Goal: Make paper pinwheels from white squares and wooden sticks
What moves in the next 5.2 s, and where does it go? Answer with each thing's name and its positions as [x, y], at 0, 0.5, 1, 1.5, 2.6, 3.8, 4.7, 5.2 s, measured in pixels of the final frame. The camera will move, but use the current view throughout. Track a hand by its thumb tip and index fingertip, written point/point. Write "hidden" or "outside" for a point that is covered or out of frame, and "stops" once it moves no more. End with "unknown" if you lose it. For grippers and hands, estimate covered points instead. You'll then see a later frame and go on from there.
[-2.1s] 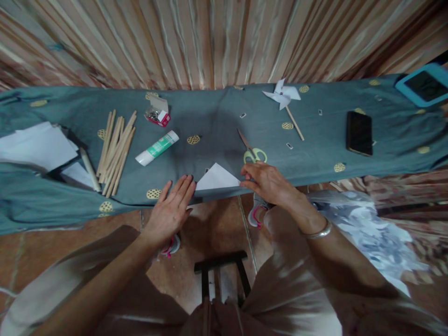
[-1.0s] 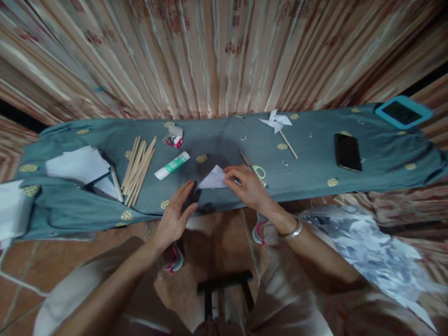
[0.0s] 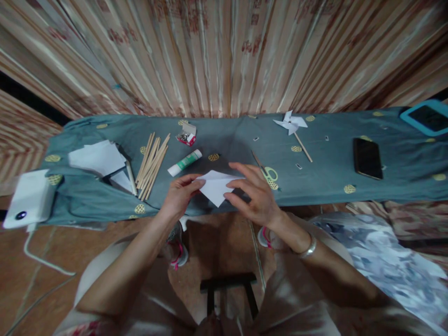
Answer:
creased white paper square: [218, 186] [220, 177] [217, 169] [207, 157] [197, 144] [204, 144] stops
scissors with pale green handles: [264, 171] [264, 171] [264, 171] [262, 169] [225, 177] stops
left hand: [208, 181]/[203, 178] [207, 176]/[204, 175] [211, 167]/[210, 167] [200, 158]/[199, 158] [190, 148]/[197, 147] [195, 148]/[203, 148] stops
right hand: [226, 192]/[227, 187] [230, 174]/[234, 185] [231, 163]/[236, 175] [263, 175]/[269, 170] [231, 172]/[221, 180] [222, 187]/[218, 182] [221, 189]/[219, 183] unknown

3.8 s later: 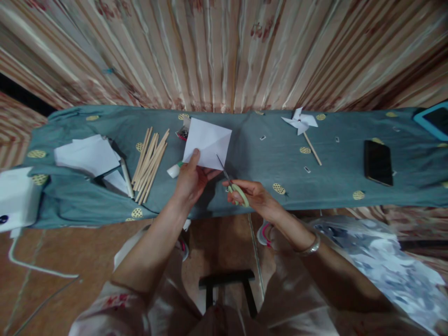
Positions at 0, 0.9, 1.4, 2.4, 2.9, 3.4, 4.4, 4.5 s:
creased white paper square: [208, 144] [208, 145] [209, 146] [215, 150] [214, 149] [202, 146] [231, 162] [229, 163]
scissors with pale green handles: [232, 185] [232, 186] [232, 186] [233, 185] [233, 185] [246, 183] [261, 163] [259, 165]
left hand: [198, 148]/[206, 148] [199, 148]/[205, 147] [200, 150]/[206, 148] [207, 153]/[212, 158] [208, 152]/[212, 156] [195, 152]/[197, 151] [240, 177]/[237, 174] [238, 174]/[233, 172]

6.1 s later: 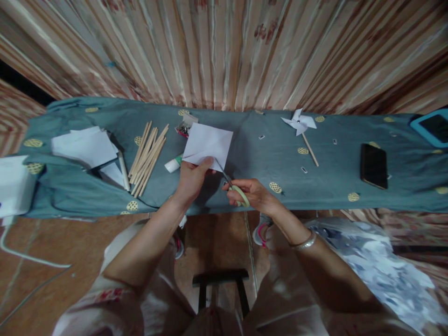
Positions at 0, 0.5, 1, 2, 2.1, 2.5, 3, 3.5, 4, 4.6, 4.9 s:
creased white paper square: [208, 147] [210, 148] [213, 150] [214, 152] [214, 152] [214, 151] [200, 143] [223, 154] [232, 169] [230, 163] [211, 146]
scissors with pale green handles: [233, 187] [233, 186] [234, 185] [233, 184] [233, 185] [232, 184] [243, 184] [260, 164] [260, 165] [259, 164] [244, 178]
left hand: [215, 159]/[211, 154] [218, 160]/[213, 157] [220, 162]/[215, 159] [221, 163]/[217, 160] [221, 163]/[217, 160] [221, 162]/[216, 158] [210, 155]/[205, 153] [221, 166]/[219, 164] [224, 172]/[224, 174] [224, 161]/[226, 161] [204, 149]/[208, 148]
right hand: [224, 196]/[224, 193] [224, 197]/[223, 191] [225, 195]/[223, 191] [224, 195]/[225, 191] [224, 195]/[225, 192] [224, 196]/[224, 191] [234, 193]/[235, 193] [250, 166]/[248, 168] [244, 171]/[252, 164] [245, 166]/[250, 166] [238, 179]/[233, 182]

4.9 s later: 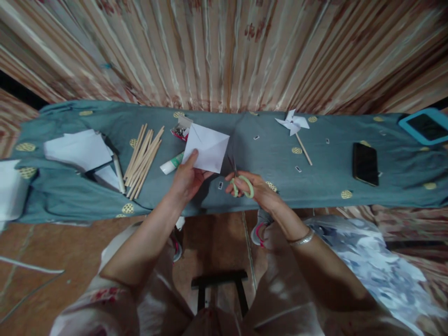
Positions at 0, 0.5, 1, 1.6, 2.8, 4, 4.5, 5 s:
scissors with pale green handles: [238, 178] [231, 186] [230, 185] [229, 186] [228, 185] [227, 184] [226, 184] [229, 189]
right hand: [232, 179]/[229, 183] [221, 193]/[221, 195] [220, 194]/[221, 195] [219, 197]/[222, 194] [219, 195]/[221, 192] [217, 195]/[221, 191] [216, 194]/[221, 192] [219, 200]/[223, 199]

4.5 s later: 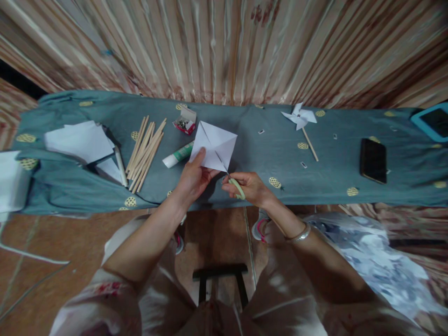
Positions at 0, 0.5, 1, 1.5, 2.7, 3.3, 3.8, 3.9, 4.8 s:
creased white paper square: [214, 147] [204, 140] [223, 161] [229, 163] [189, 139] [196, 143] [198, 144] stops
scissors with pale green handles: [230, 178] [233, 184] [264, 156] [258, 159] [226, 184] [224, 183] stops
left hand: [205, 149]/[210, 149] [196, 142]/[199, 139] [217, 156]/[217, 156] [212, 150]/[224, 155] [186, 140]/[192, 132] [191, 143]/[194, 140] [193, 145]/[197, 140] stops
right hand: [220, 188]/[224, 186] [223, 195]/[226, 194] [248, 160]/[250, 158] [242, 166]/[248, 158] [216, 196]/[216, 189] stops

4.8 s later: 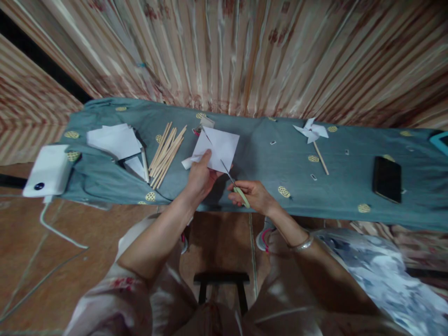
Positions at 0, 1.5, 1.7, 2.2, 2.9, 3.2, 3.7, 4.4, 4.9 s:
creased white paper square: [216, 150] [221, 154] [221, 154] [217, 150] [240, 167] [240, 171] stops
scissors with pale green handles: [235, 187] [236, 184] [236, 184] [239, 186] [277, 173] [278, 166] [274, 166] [283, 166] [283, 166]
green and white glue stick: [192, 161] [192, 161] [192, 161] [192, 161] [192, 161] [192, 161] [198, 156] [234, 170] [260, 159]
white glue stick cap: [186, 163] [186, 163] [186, 163] [186, 163] [186, 163] [186, 163] [188, 162] [226, 180] [214, 171]
left hand: [213, 150]/[215, 146] [217, 154]/[222, 152] [217, 153]/[221, 151] [213, 149]/[216, 147] [239, 168]/[248, 167] [258, 192]/[265, 195] [201, 163]/[198, 149] [237, 177]/[235, 175] [225, 173]/[224, 167]
right hand: [226, 199]/[228, 192] [226, 195]/[229, 190] [225, 195]/[229, 190] [231, 198]/[232, 193] [274, 179]/[279, 169] [278, 175]/[281, 164] [278, 173]/[275, 167] [240, 172]/[235, 168] [263, 150]/[260, 160]

